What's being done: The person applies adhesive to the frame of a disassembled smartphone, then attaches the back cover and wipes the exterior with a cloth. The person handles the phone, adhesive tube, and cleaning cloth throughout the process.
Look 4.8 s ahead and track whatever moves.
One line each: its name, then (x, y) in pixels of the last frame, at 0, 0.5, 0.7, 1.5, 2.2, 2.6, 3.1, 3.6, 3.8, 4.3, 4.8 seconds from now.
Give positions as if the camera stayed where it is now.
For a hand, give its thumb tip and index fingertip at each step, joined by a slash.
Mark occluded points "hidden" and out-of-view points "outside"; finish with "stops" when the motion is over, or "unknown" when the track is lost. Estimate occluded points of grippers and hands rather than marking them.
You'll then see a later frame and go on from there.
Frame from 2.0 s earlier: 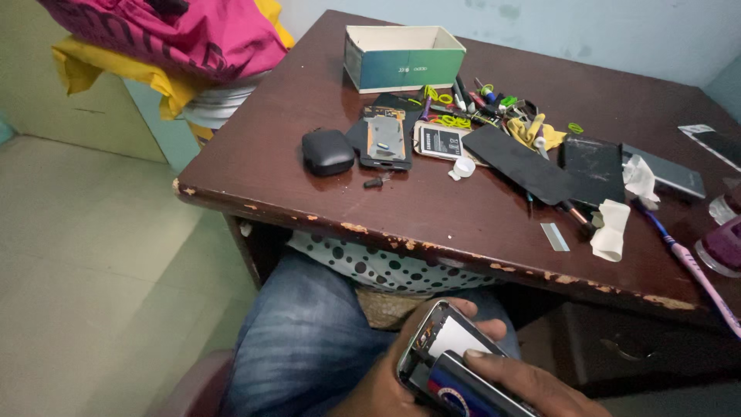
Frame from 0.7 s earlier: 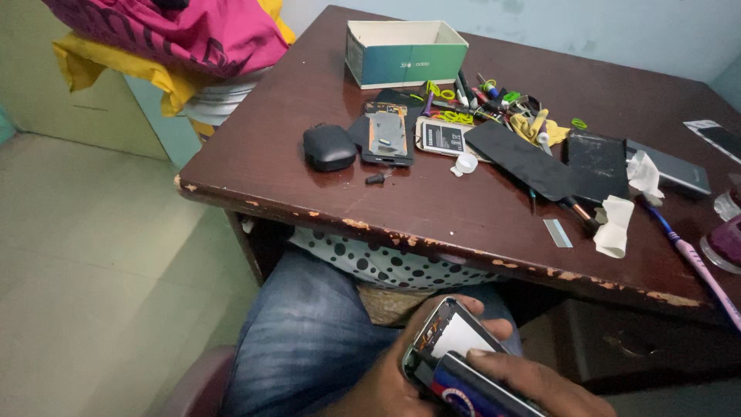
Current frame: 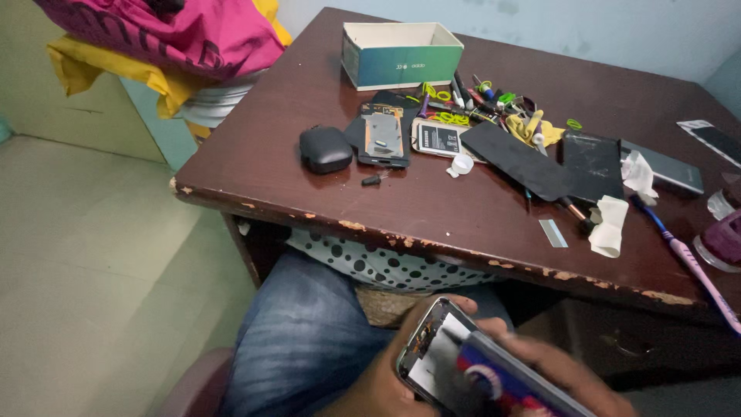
red and blue adhesive tube: (527, 388) (504, 398) (499, 398) (511, 390) (540, 382) (559, 379) (557, 379) (554, 379) (554, 378) (544, 384) (543, 388)
right hand: (525, 389)/(510, 341) (516, 392)/(485, 353) (508, 393)/(486, 356) (515, 397)/(487, 354) (516, 370)/(513, 324) (524, 368)/(526, 325) (524, 367)/(528, 328) (522, 361)/(523, 315) (522, 366)/(524, 322) (517, 372)/(515, 329) (511, 376)/(508, 333)

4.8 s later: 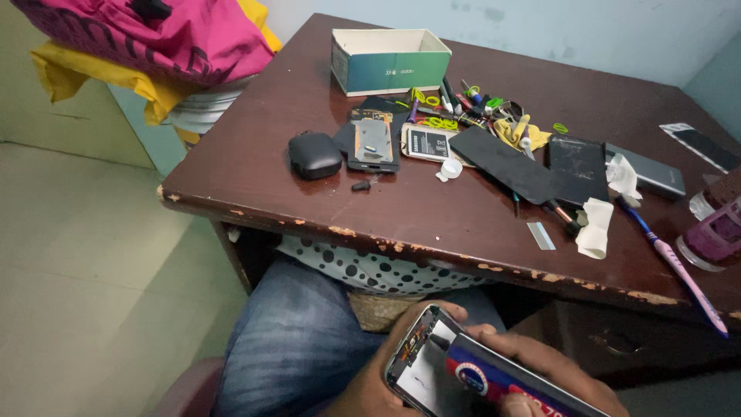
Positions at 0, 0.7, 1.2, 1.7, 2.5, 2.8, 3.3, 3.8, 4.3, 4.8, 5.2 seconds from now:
disassembled smartphone frame: hidden (442, 365) (448, 361) (442, 333) (452, 363) (451, 371) (453, 370) (450, 371) (452, 372) (445, 372) (442, 372)
red and blue adhesive tube: (530, 389) (515, 400) (493, 412) (639, 348) (657, 367) (595, 389) (589, 386) (577, 388) (586, 383) (569, 389) (560, 393)
right hand: (499, 378)/(496, 335) (509, 394)/(488, 354) (498, 404)/(479, 370) (600, 311)/(578, 281) (628, 334)/(575, 285) (557, 352)/(548, 315) (550, 346)/(537, 311) (534, 351)/(529, 315) (544, 347)/(536, 308) (525, 356)/(516, 319) (516, 361)/(509, 324)

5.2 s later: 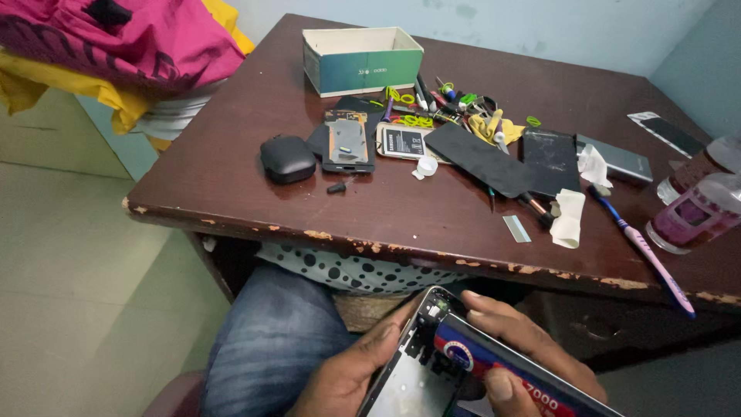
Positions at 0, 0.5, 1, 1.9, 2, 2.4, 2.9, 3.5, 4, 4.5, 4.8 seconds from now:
disassembled smartphone frame: (418, 370) (416, 367) (415, 363) (406, 351) (409, 346) (410, 338) (408, 327) (407, 328) (393, 328) (384, 278) (377, 244)
red and blue adhesive tube: (531, 381) (523, 383) (510, 387) (468, 393) (464, 394) (454, 400) (440, 405) outside (530, 372) (560, 372) (584, 326)
left hand: (386, 322)/(431, 302) (384, 320)/(430, 300) (382, 318)/(425, 301) (381, 306)/(422, 283) (380, 302)/(420, 279) (374, 293)/(415, 270) (369, 285)/(411, 258) (372, 287)/(412, 260) (346, 267)/(405, 259) (350, 225)/(388, 223) (342, 220)/(351, 179)
right hand: (489, 353)/(482, 316) (480, 359)/(473, 322) (467, 367)/(461, 329) (442, 381)/(435, 348) (443, 381)/(433, 348) (433, 400)/(421, 356) (427, 395)/(415, 370) (423, 401)/(410, 386) (528, 322)/(505, 309) (562, 331)/(550, 304) (505, 318)/(598, 276)

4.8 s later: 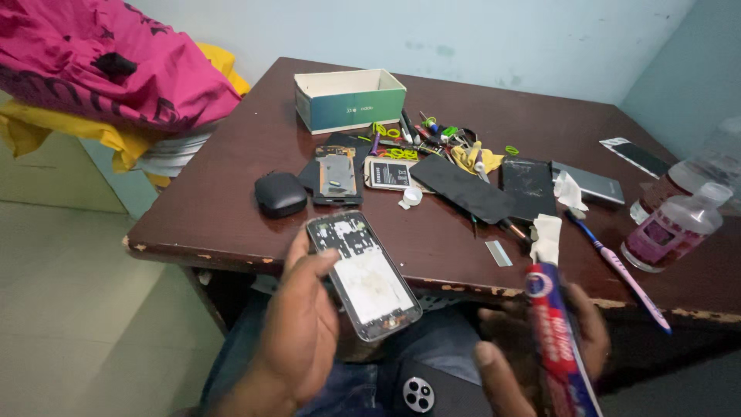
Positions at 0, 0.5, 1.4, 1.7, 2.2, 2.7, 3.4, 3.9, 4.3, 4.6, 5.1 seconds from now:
disassembled smartphone frame: (364, 275) (394, 298) (424, 253) stops
red and blue adhesive tube: (559, 347) (473, 336) (483, 281) (496, 309) (412, 333) (402, 343) (408, 395) (408, 397) (412, 397) (420, 394) (417, 394)
small black tube cap: (326, 221) (326, 221) hidden hidden (430, 344) (505, 357) (474, 353) (469, 355) (446, 380) hidden hidden
left hand: (327, 254)/(337, 215) (363, 296)/(338, 243) (327, 219)/(320, 199) (402, 312)/(414, 299) (415, 348)/(433, 343) (416, 362)/(403, 345) (424, 406)/(415, 340) (422, 407)/(414, 344) (425, 403)/(415, 348) (437, 363)/(428, 327) (433, 359)/(419, 344)
right hand: (485, 342)/(571, 298) (405, 362)/(486, 289) (437, 308)/(489, 226) (466, 297)/(507, 256) (448, 370)/(454, 341) (511, 358)/(516, 341) (492, 352)/(479, 332) (481, 355)/(477, 334) (455, 386)/(452, 368) (449, 385)/(465, 383) (468, 379)/(472, 371)

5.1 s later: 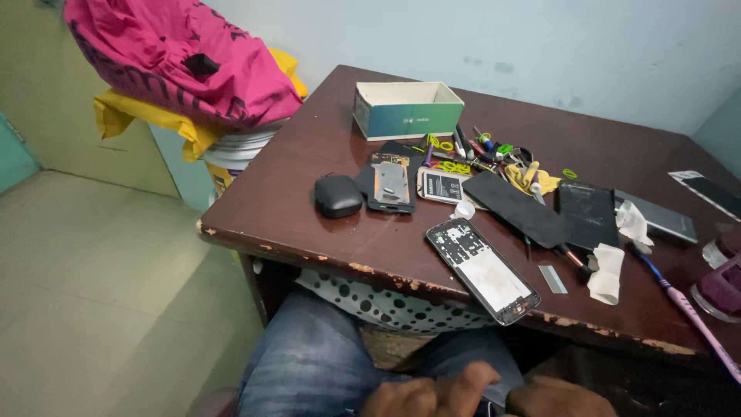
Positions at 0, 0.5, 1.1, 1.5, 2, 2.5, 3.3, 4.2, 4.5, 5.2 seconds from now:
disassembled smartphone frame: (482, 270) (482, 270) (482, 270) (482, 270) (482, 270) (482, 270) (481, 263) (380, 322) (367, 326) (363, 325)
red and blue adhesive tube: (480, 409) (475, 401) (476, 364) (358, 240) (348, 233) stops
small black tube cap: hidden hidden hidden (427, 239) (411, 229) stops
left hand: (495, 377)/(481, 359) (491, 397)/(474, 365) (464, 362)/(469, 328) (406, 262)/(410, 227) (391, 253)/(399, 211) (416, 269)/(401, 192) (407, 293)/(394, 274) (313, 271)/(383, 262) (295, 274)/(374, 262) (293, 276)/(374, 267)
right hand: (513, 404)/(516, 397) (493, 397)/(510, 398) (508, 366)/(509, 361) (520, 362)/(537, 332) (622, 395)/(704, 311) (654, 358)/outside (471, 297)/(502, 213) (410, 305)/(434, 249) (429, 200)/(439, 186) (395, 190)/(402, 186)

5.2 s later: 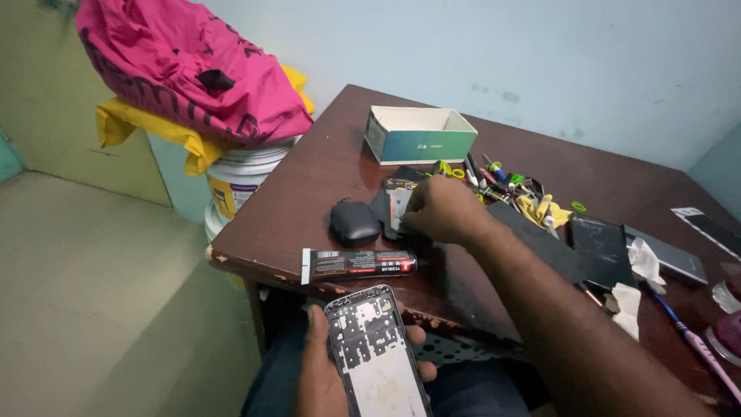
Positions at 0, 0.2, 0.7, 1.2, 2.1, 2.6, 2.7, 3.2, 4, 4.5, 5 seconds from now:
disassembled smartphone frame: (376, 363) (371, 364) (362, 356) (353, 345) (356, 349) (362, 350) (364, 352) (367, 355) (370, 361) (375, 361) (373, 347)
phone display panel with grey and orange back: (403, 208) (403, 208) (403, 208) (403, 208) (415, 193) (491, 191) (490, 199) (432, 210) (401, 217) stops
small oval phone home button: (403, 219) (409, 223) (443, 246) hidden hidden (449, 249) (449, 249) hidden hidden (449, 255) (417, 394)
left hand: (307, 309)/(392, 303) (303, 311)/(385, 299) (306, 309)/(375, 290) (300, 301)/(366, 281) (296, 299)/(369, 282) (303, 296)/(383, 286) (306, 297)/(385, 288) (309, 301)/(386, 293) (320, 318)/(387, 298) (322, 308)/(392, 295) (331, 305)/(393, 300)
right hand: (409, 219)/(415, 216) (413, 225)/(422, 219) (451, 247)/(451, 248) (438, 227)/(448, 237) (427, 188)/(427, 186) (519, 192)/(475, 177) (524, 192)/(474, 180) (445, 202)/(435, 191) (442, 211)/(449, 211) (455, 251)/(459, 246) (442, 415)/(442, 404)

